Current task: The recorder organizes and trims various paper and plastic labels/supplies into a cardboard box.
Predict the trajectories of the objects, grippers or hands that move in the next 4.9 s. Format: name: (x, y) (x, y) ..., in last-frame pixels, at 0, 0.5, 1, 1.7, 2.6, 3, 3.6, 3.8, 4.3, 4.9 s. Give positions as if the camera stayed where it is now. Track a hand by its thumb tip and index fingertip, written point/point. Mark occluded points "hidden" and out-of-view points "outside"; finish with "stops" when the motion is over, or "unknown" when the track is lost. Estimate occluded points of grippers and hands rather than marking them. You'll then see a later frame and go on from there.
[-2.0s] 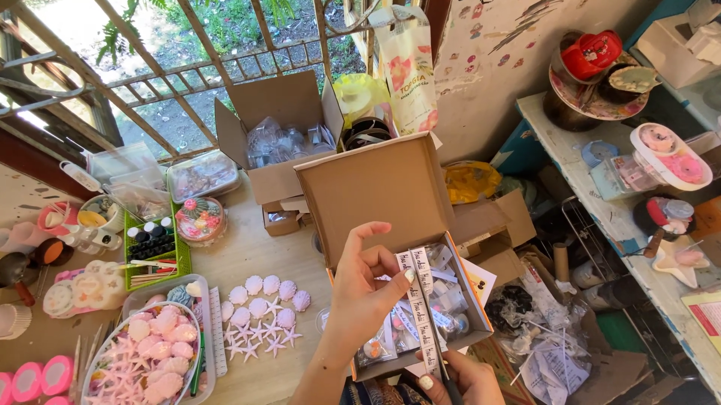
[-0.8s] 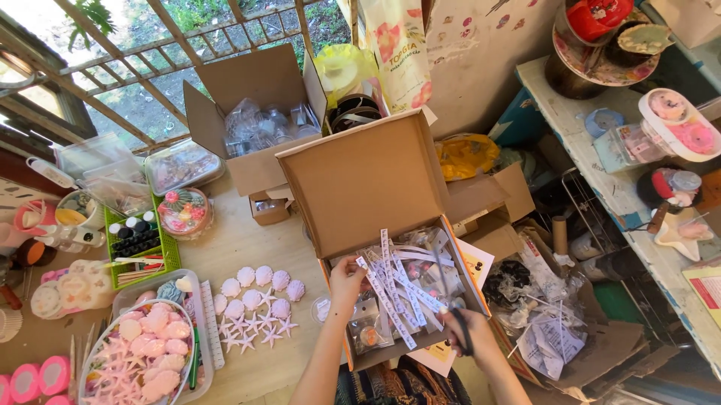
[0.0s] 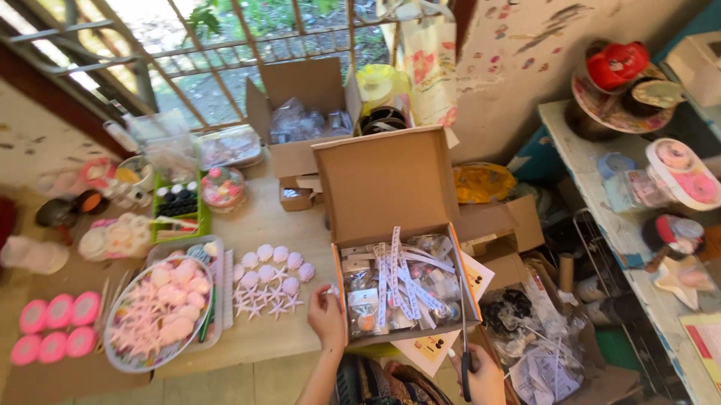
black-handled scissors: (465, 352) (423, 383) (374, 376) (343, 332) (337, 322) (329, 340) stops
small round clear container of labels: (331, 292) (331, 292) (312, 306) (305, 263) (319, 257) stops
bunch of white printed label strips: (389, 278) (389, 278) (389, 278) (389, 278) (389, 278) (389, 278) (392, 269) (395, 270) (372, 269) (347, 301)
left hand: (332, 294)/(332, 288) (314, 359)/(312, 352) (309, 320)/(300, 296) (305, 276)/(296, 251) (305, 275)/(302, 259) (308, 312)/(308, 301) (310, 307)/(311, 301) (310, 306)/(311, 300) (363, 281)/(367, 277) (351, 257)/(364, 275)
right hand: (452, 354)/(462, 350) (420, 400)/(430, 378) (371, 396)/(380, 373) (342, 344)/(352, 338) (330, 336)/(333, 337) (471, 318)/(476, 322) (385, 282)/(400, 270) (391, 288)/(401, 280) (369, 287)/(380, 282) (390, 268)/(399, 252)

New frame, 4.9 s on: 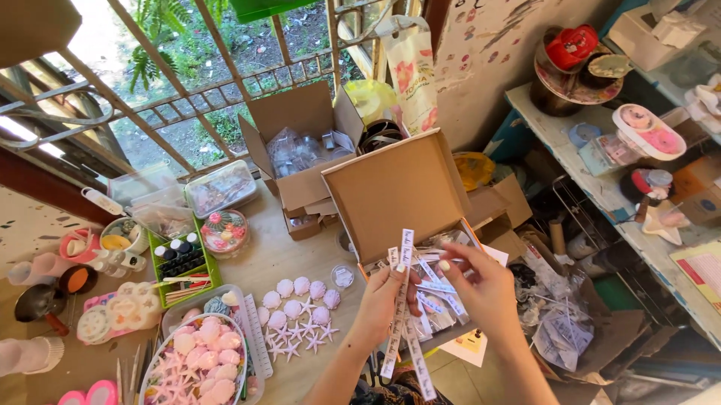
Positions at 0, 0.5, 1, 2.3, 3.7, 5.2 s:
small round clear container of labels: (342, 276) (342, 276) (342, 276) (342, 276) (352, 300) (423, 335)
bunch of white printed label strips: (401, 309) (418, 321) (410, 317) (408, 288) (306, 316) (419, 367)
left hand: (397, 266)/(414, 281) (420, 275)/(445, 301) (416, 272)/(440, 313) (406, 288)/(412, 289) (313, 324)/(320, 326) (417, 310)/(425, 308)
right hand: (444, 269)/(447, 252) (439, 264)/(437, 253) (438, 273)/(432, 262) (429, 278)/(429, 270) (359, 285)/(361, 288) (427, 298)/(428, 294)

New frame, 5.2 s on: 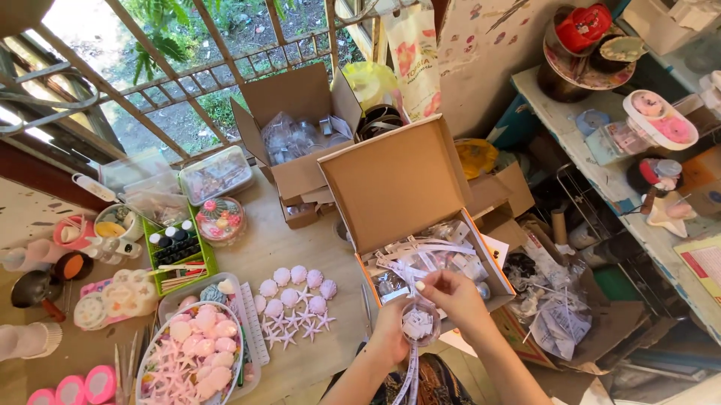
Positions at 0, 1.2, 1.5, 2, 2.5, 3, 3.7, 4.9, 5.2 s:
black-handled scissors: (368, 321) (368, 321) (368, 321) (368, 321) (375, 328) (383, 340) (435, 316) (441, 293) (441, 291)
small round clear container of labels: (418, 323) (428, 250) (413, 255) stops
bunch of white printed label strips: (412, 354) (341, 339) (327, 345) (316, 341) (321, 290) (320, 308) (401, 251) (406, 255) (406, 255)
left hand: (412, 297)/(421, 296) (340, 319)/(347, 320) (326, 325)/(333, 327) (315, 321)/(322, 323) (317, 299)/(325, 305) (323, 288)/(330, 296) (395, 253)/(398, 261) (404, 258)/(406, 264) (405, 257)/(407, 264)
right hand: (423, 286)/(424, 282) (427, 250)/(426, 249) (427, 247)/(427, 244) (434, 246)/(432, 245) (364, 361)/(373, 353) (384, 364)/(390, 348) (437, 326)/(431, 332) (443, 298)/(450, 316) (442, 297)/(449, 316)

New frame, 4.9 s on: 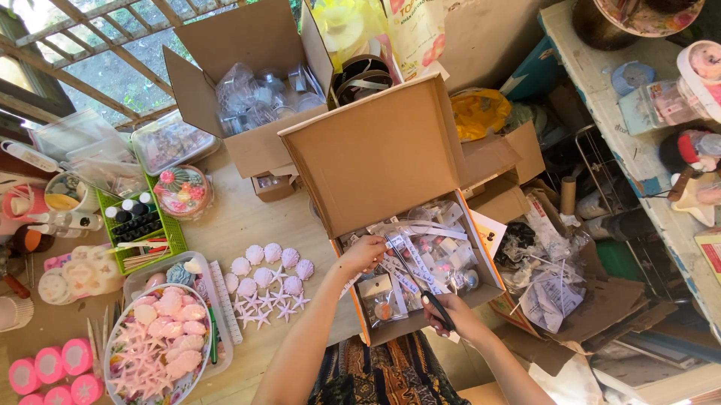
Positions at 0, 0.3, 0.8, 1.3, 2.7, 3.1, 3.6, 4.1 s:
black-handled scissors: (424, 292) (423, 290) (423, 291) (435, 295) (430, 234) (431, 234) (433, 290) (415, 296)
bunch of white printed label strips: (389, 245) (388, 245) (388, 247) (382, 252) (388, 270) (393, 263) (385, 246) (389, 240)
left hand: (387, 248)/(388, 255) (387, 247)/(389, 255) (387, 249)/(389, 255) (382, 254)/(386, 261) (387, 267)/(394, 270) (388, 266)/(391, 270) (382, 252)/(384, 256) (383, 247)/(387, 252)
right hand: (424, 300)/(431, 319) (423, 299)/(430, 319) (421, 299)/(430, 319) (431, 303)/(438, 321) (409, 262)/(419, 254) (410, 258)/(419, 252) (427, 292)/(428, 309) (412, 303)/(417, 323)

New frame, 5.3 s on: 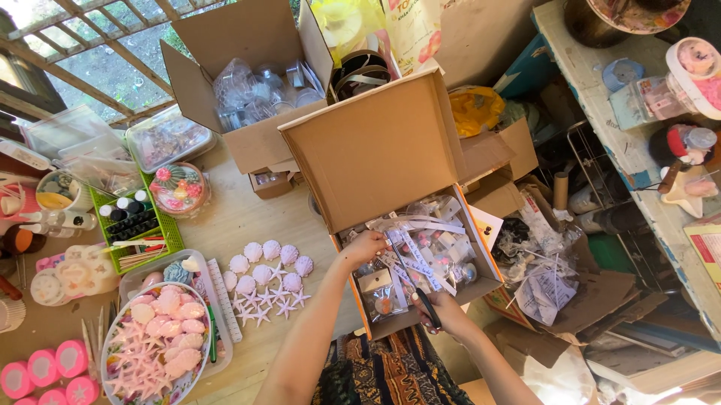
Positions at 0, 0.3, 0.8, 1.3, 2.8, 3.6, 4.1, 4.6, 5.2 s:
black-handled scissors: (417, 288) (429, 281) (442, 239) (435, 235) (418, 295) (418, 290) (418, 289) (439, 248) (437, 236)
bunch of white printed label strips: (389, 239) (374, 233) (398, 256) (400, 259) (392, 237) (392, 240) (389, 242) (405, 262) (399, 258)
left hand: (386, 243)/(389, 250) (374, 236)/(379, 242) (386, 258)/(391, 239) (389, 259)/(396, 259) (383, 240)/(386, 247) (386, 245)/(387, 252) (385, 246)/(387, 253) (391, 259)/(402, 251) (389, 261)/(394, 268)
right hand: (413, 295)/(422, 315) (425, 286)/(428, 306) (412, 264)/(420, 260) (411, 258)/(423, 250) (417, 301)/(421, 322) (415, 296)/(425, 317) (415, 296)/(426, 316) (417, 272)/(426, 268) (414, 255)/(424, 252)

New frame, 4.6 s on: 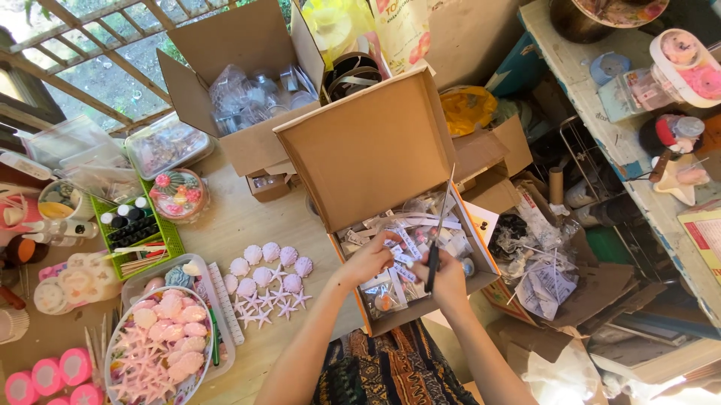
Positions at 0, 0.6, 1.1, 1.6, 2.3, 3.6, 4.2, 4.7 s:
black-handled scissors: (435, 242) (432, 229) (427, 269) (413, 277) (412, 276) (426, 259) (423, 224) (429, 219)
bunch of white printed label strips: (401, 256) (396, 253) (386, 229) (390, 229) (386, 233) (391, 250) (398, 242) (396, 243)
left hand: (388, 254)/(398, 246) (385, 256)/(391, 263) (377, 234)/(379, 239) (380, 232)/(382, 239) (380, 235)/(382, 243) (378, 241)/(385, 242) (390, 252)/(403, 238) (387, 251)/(391, 260)
right hand: (414, 266)/(422, 262) (409, 249)/(420, 246) (423, 275)/(424, 295) (413, 283)/(418, 303) (411, 281)/(416, 302) (414, 273)/(421, 277) (404, 246)/(413, 240) (408, 240)/(417, 236)

